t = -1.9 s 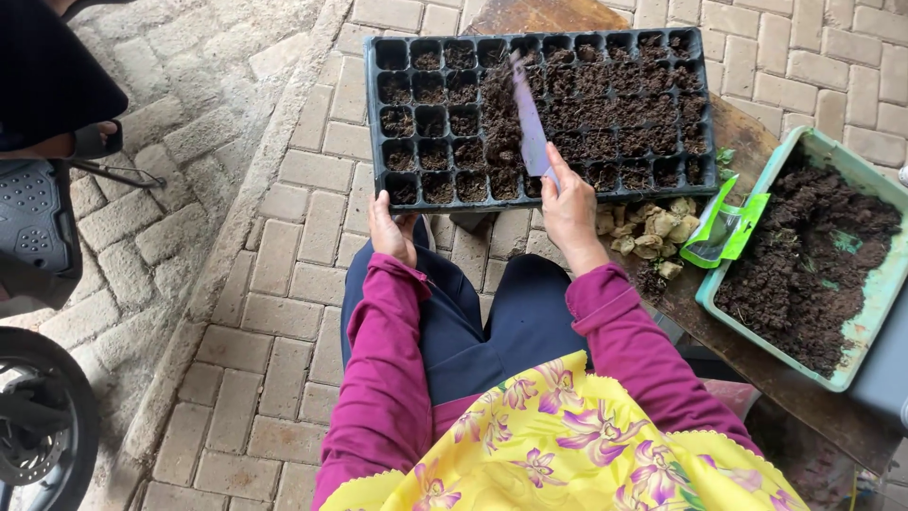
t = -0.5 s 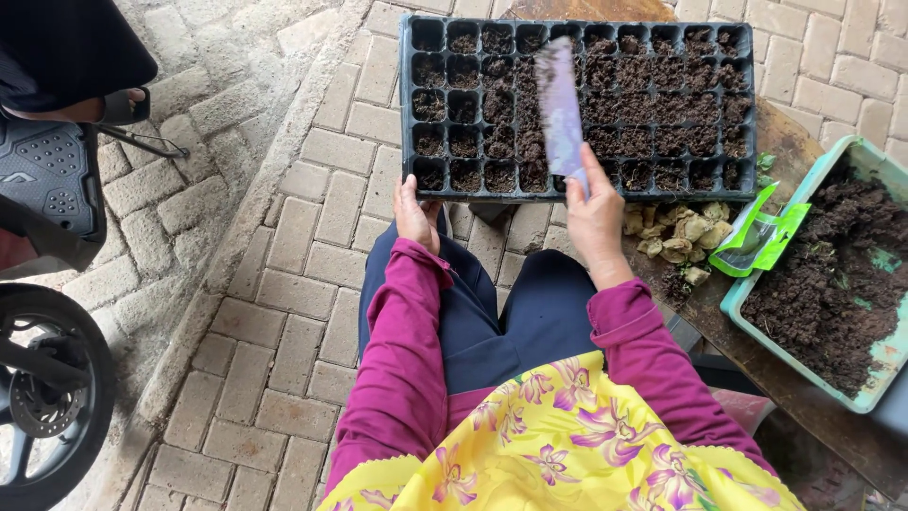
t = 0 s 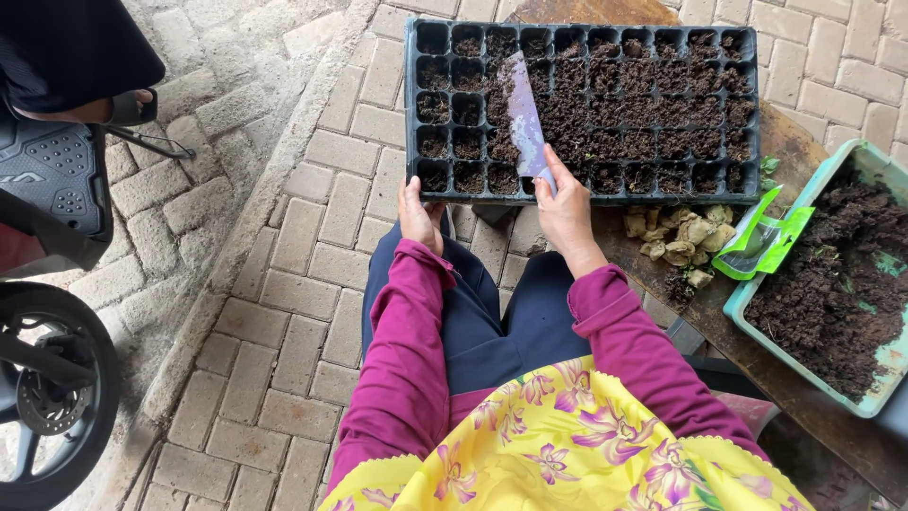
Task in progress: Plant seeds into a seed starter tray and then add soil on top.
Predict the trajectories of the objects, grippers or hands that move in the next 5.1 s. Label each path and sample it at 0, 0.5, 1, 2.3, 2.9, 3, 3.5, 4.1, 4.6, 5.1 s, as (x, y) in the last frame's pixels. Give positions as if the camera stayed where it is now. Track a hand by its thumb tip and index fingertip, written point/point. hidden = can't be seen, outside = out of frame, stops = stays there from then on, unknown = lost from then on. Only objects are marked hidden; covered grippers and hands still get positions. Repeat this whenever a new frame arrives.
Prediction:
purple plastic knife-shaped trowel: (526, 122) (497, 117) (600, 124) (582, 137) (521, 123) (502, 124) (493, 119) (514, 137) (578, 177) (891, 308)
left hand: (412, 179)/(416, 169) (412, 179)/(413, 169) (411, 181)/(415, 172) (420, 190)/(422, 179) (419, 190)/(424, 181) (420, 189)/(425, 179) (422, 190)/(426, 180) (421, 191)/(425, 179) (417, 207)/(418, 199) (412, 198)/(404, 191)
right hand: (540, 177)/(551, 141) (512, 176)/(520, 138) (613, 189)/(628, 151) (582, 194)/(600, 162) (524, 201)/(526, 154) (508, 203)/(508, 157) (506, 195)/(508, 149) (538, 199)/(544, 155) (597, 241)/(608, 210) (884, 358)/(896, 348)

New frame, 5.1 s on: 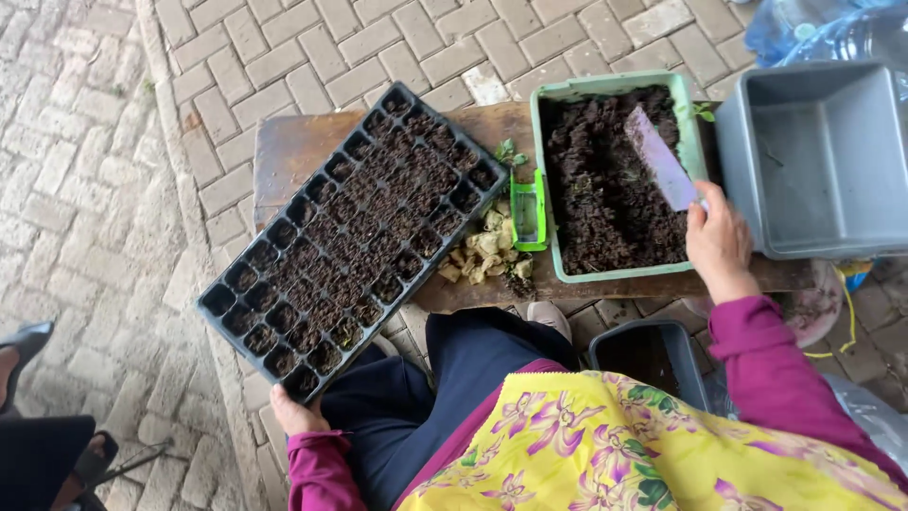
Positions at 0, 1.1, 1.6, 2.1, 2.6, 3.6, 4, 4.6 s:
purple plastic knife-shaped trowel: (663, 163) (608, 169) (624, 176) (494, 221) (315, 293) (306, 334) (279, 323) (303, 351)
left hand: (272, 388)/(272, 379) (266, 389)/(265, 380) (264, 391)/(262, 380) (280, 387)/(283, 372) (296, 373)/(294, 359) stops
right hand: (692, 207)/(695, 189) (628, 187)/(622, 163) (653, 194)/(644, 171) (523, 230)/(507, 210) (354, 310)/(338, 290) (354, 339)/(332, 324) (342, 335)/(309, 327) (358, 347)/(329, 340)

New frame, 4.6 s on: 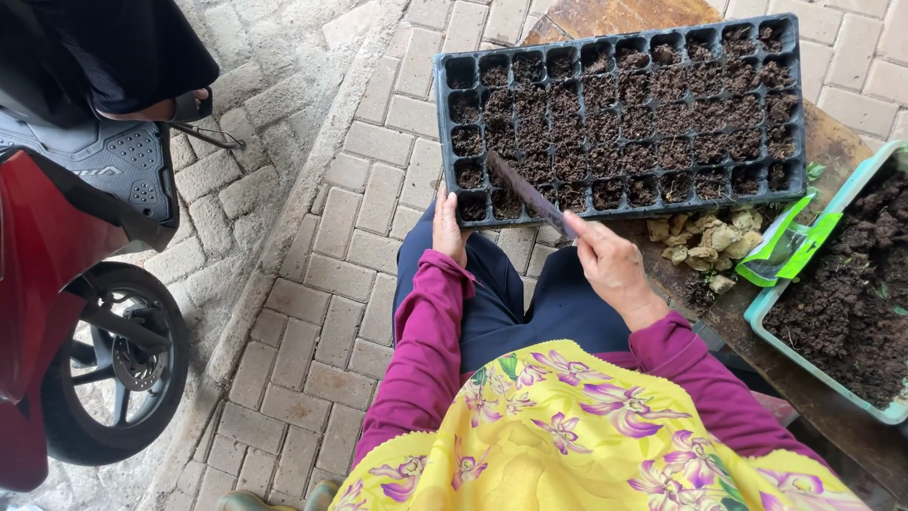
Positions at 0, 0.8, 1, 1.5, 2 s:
purple plastic knife-shaped trowel: (531, 196) (566, 181) (682, 199) (897, 380) (832, 377)
left hand: (449, 195)/(449, 179) (444, 192)/(446, 181) (436, 187)/(443, 175) (433, 178)/(444, 167) (433, 178)/(436, 163)
right hand: (580, 237)/(568, 210) (612, 236)/(605, 207) (701, 267)/(708, 252) (898, 425)/outside (855, 407)/(849, 383)

